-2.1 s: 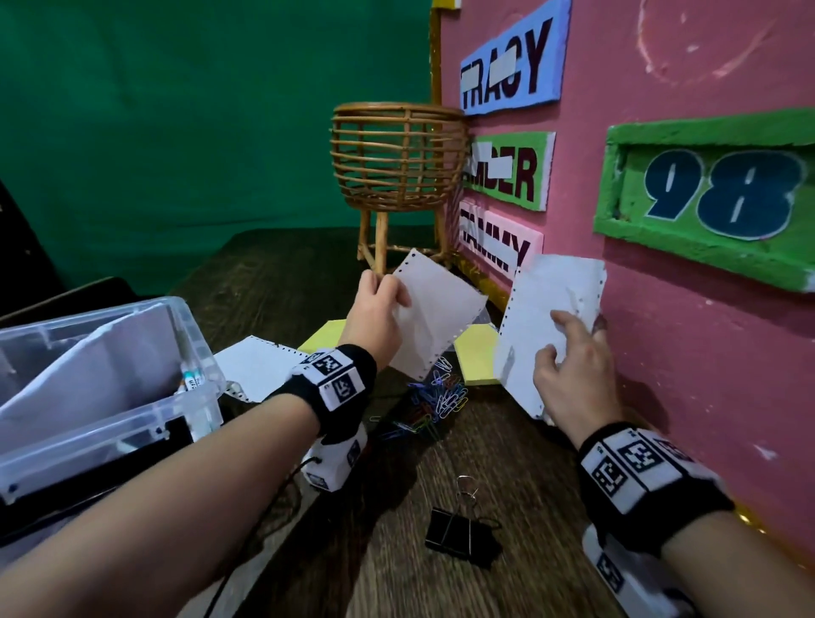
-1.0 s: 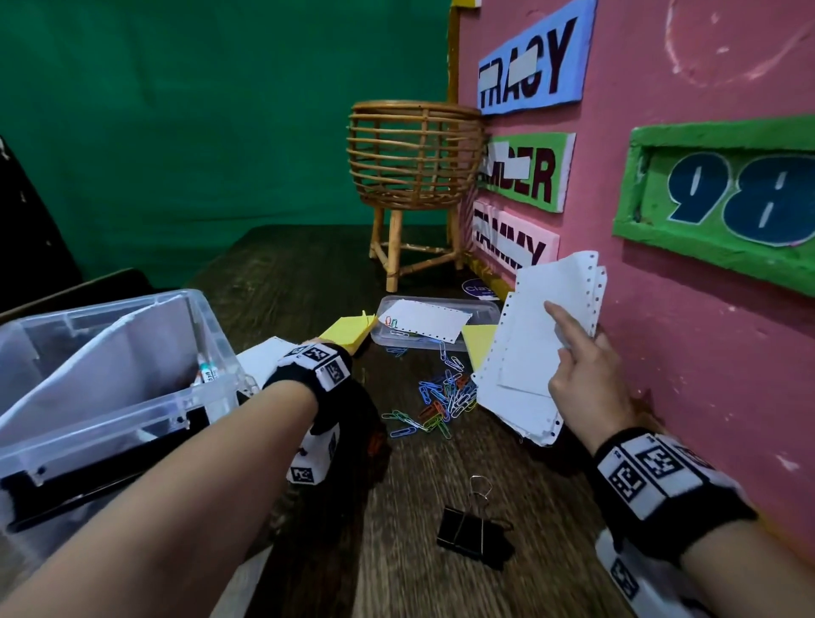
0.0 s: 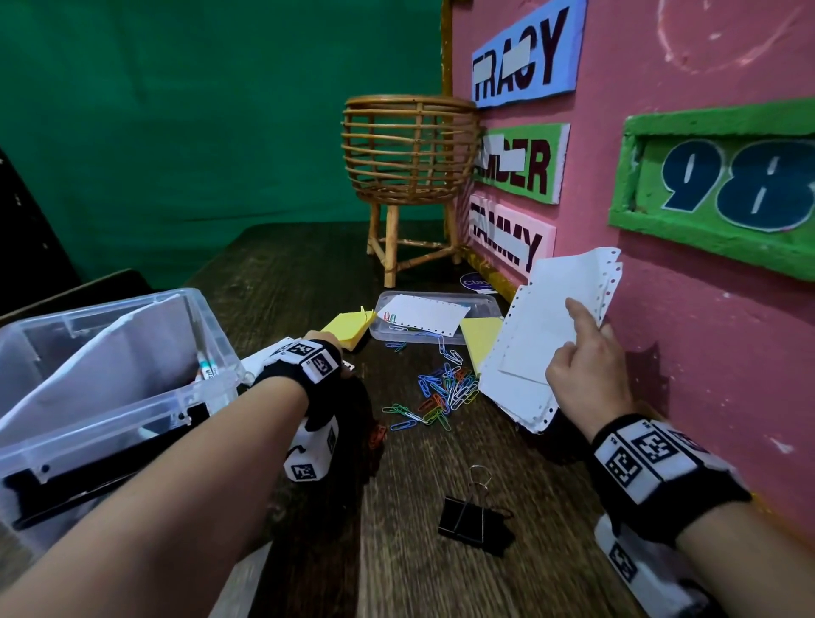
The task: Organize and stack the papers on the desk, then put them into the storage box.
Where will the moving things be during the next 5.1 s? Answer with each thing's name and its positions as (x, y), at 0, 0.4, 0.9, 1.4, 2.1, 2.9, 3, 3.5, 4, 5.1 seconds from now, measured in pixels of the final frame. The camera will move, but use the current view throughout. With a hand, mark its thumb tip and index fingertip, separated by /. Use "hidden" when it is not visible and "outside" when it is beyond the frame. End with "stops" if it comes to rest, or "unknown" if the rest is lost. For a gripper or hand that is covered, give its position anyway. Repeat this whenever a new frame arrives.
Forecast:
stack of white perforated papers: (545, 336) (545, 336) (560, 316) (557, 327) (562, 318) (550, 319) (567, 315) (424, 361) (363, 466) (355, 469)
white perforated paper sheet: (267, 358) (269, 356) (450, 342) (554, 344) (556, 331) hidden hidden hidden hidden hidden
white perforated paper sheet: (424, 315) (424, 315) (424, 315) (424, 315) (424, 315) (444, 294) (453, 290) (392, 377) hidden hidden
left hand: (346, 373)/(324, 364) (334, 354)/(327, 350) (446, 310)/(475, 309) (461, 312)/(465, 300) (466, 353)/(441, 341) (409, 230)/(404, 245) (396, 230)/(396, 259) (329, 284)/(319, 298) (307, 309)/(307, 343) (344, 424)/(342, 363)
right hand: (570, 344)/(570, 296) (569, 344)/(569, 296) (547, 332)/(570, 282) (580, 350)/(558, 273) (585, 350)/(571, 293) (584, 341)/(608, 247) (591, 336)/(649, 246) (450, 356)/(431, 327) (370, 436)/(385, 362) (382, 449)/(386, 374)

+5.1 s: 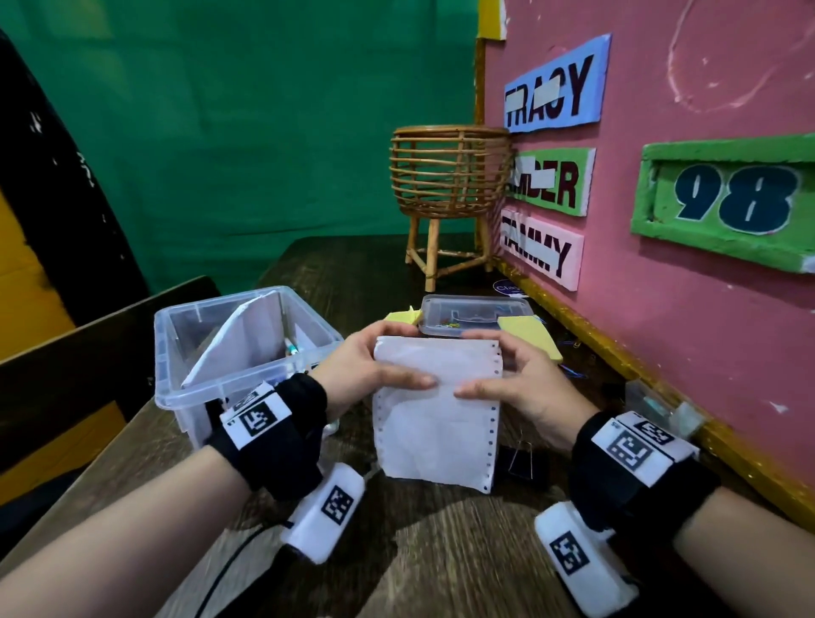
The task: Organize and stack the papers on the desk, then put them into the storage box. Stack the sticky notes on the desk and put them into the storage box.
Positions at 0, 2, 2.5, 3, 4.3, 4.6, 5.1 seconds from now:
stack of white perforated papers: (437, 413) hidden hidden hidden (212, 334) stops

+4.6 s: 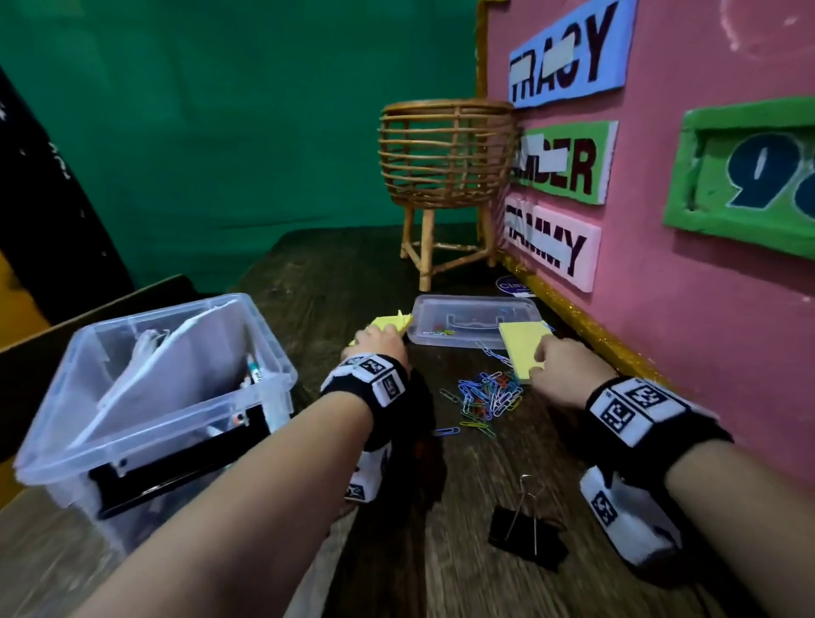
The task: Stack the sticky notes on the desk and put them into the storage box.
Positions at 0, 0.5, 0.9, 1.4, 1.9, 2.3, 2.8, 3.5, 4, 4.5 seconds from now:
small yellow sticky note pad: (391, 325) (395, 323) (422, 319) (487, 339) (512, 325) (539, 289) (518, 249) hidden hidden hidden
large yellow sticky note pad: (526, 348) (528, 353) (507, 352) (515, 348) (504, 352) (509, 327) (526, 337) hidden hidden hidden
clear plastic storage box: (163, 410) (163, 410) (163, 410) (163, 410) (163, 410) (163, 410) (163, 410) (163, 410) (163, 410) (153, 426)
left hand: (408, 363)/(388, 334) (421, 337)/(409, 307) (445, 336)/(395, 320) (522, 328)/(465, 329) (515, 336)/(487, 332) (524, 292)/(498, 308) (535, 349)/(512, 283) unknown
right hand: (534, 368)/(541, 358) (529, 368)/(555, 347) (513, 382)/(518, 370) (523, 388)/(511, 376) (519, 373)/(515, 384) (529, 306)/(522, 326) (564, 255)/(538, 270) unknown

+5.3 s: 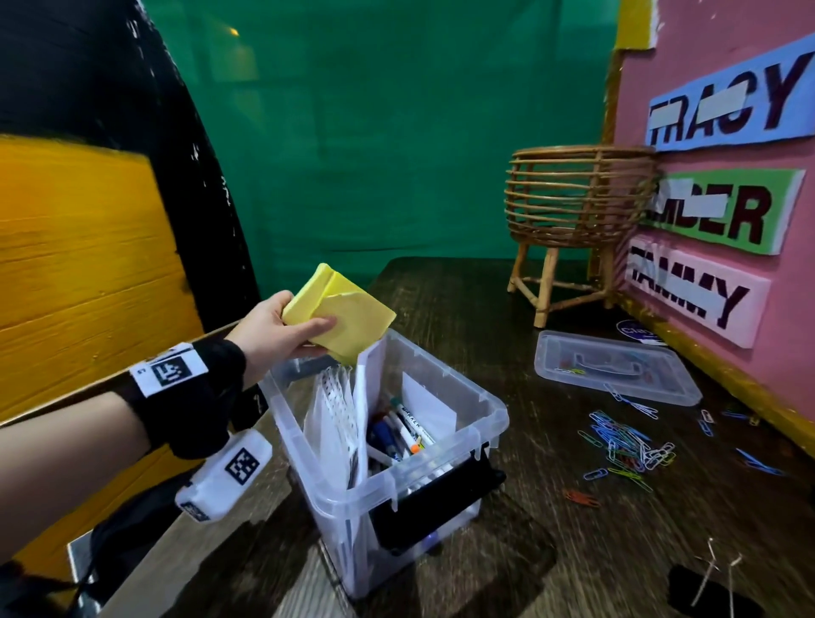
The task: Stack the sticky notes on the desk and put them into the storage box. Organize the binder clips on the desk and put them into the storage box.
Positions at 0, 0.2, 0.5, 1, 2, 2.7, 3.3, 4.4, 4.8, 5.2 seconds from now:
clear plastic box lid: (615, 367) (615, 367) (615, 367) (615, 367) (615, 367) (615, 367) (640, 365) (594, 375) (617, 294) (647, 282)
small bunch of blue paper clips: (759, 463) (759, 463) (759, 463) (759, 463) (759, 463) (750, 457) (720, 460) (665, 472) hidden hidden

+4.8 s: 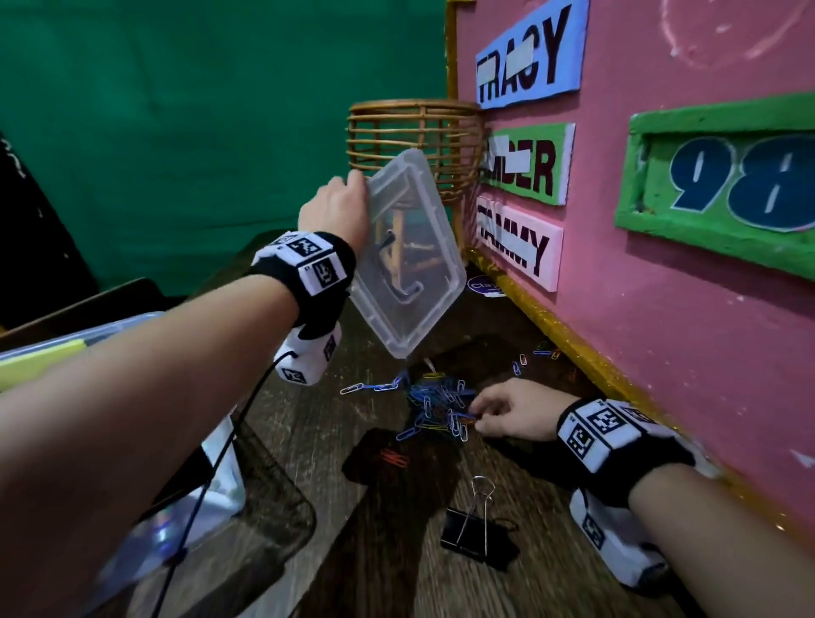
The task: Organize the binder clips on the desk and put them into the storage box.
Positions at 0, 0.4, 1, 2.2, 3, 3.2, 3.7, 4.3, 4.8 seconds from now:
clear plastic box lid: (402, 252) (420, 237) (324, 324) (309, 348) stops
black binder clip: (471, 533) (471, 533) (471, 533) (513, 427) (487, 451) (502, 436) (497, 443) (499, 401) (471, 395)
left hand: (359, 195)/(353, 187) (353, 187)/(346, 183) (290, 328)/(256, 324) (495, 424)/(480, 421) (472, 461)/(466, 462) (487, 448)/(482, 439) (490, 459)/(502, 422) (506, 408)/(501, 375) (478, 399)/(473, 375)
right hand: (473, 427)/(467, 416) (475, 408)/(462, 402) (493, 407)/(491, 399) (482, 444)/(500, 420) (452, 516)/(462, 478) (457, 499)/(477, 450) (455, 496)/(472, 435) (493, 439)/(498, 446) (581, 427)/(599, 403)

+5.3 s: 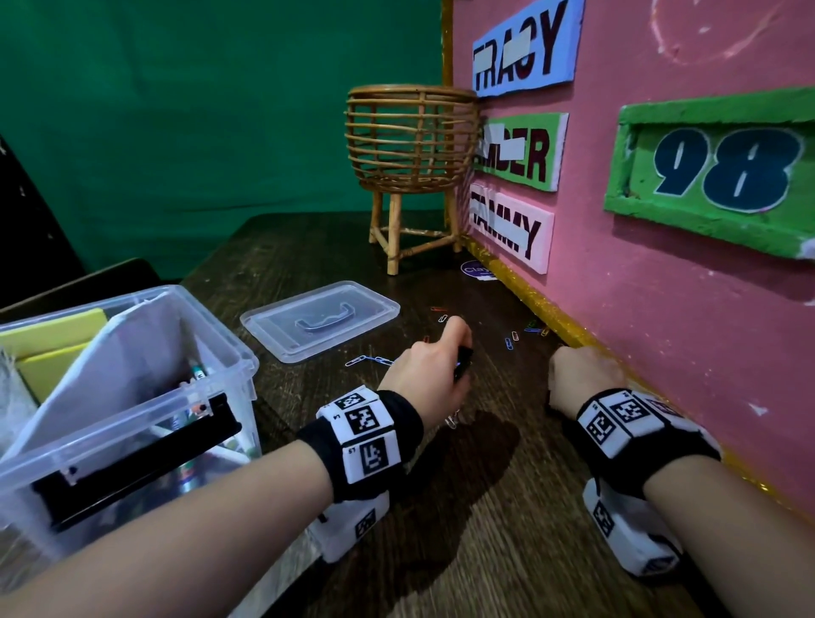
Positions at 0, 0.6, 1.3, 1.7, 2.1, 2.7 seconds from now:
black binder clip: (462, 361) (464, 346) (465, 331) (472, 323) (448, 309) (470, 312)
black binder clip: hidden (484, 372) (488, 360) (494, 345) (497, 331) (500, 333)
left hand: (470, 371)/(468, 342) (433, 364)/(448, 347) (459, 350)/(464, 348) (467, 344)/(469, 339) (467, 333)/(460, 327) (465, 332)/(467, 329)
right hand: (561, 386)/(557, 378) (495, 372)/(498, 374) (507, 352)/(500, 354) (486, 370)/(472, 354) (479, 328)/(473, 340) (498, 325)/(487, 329)

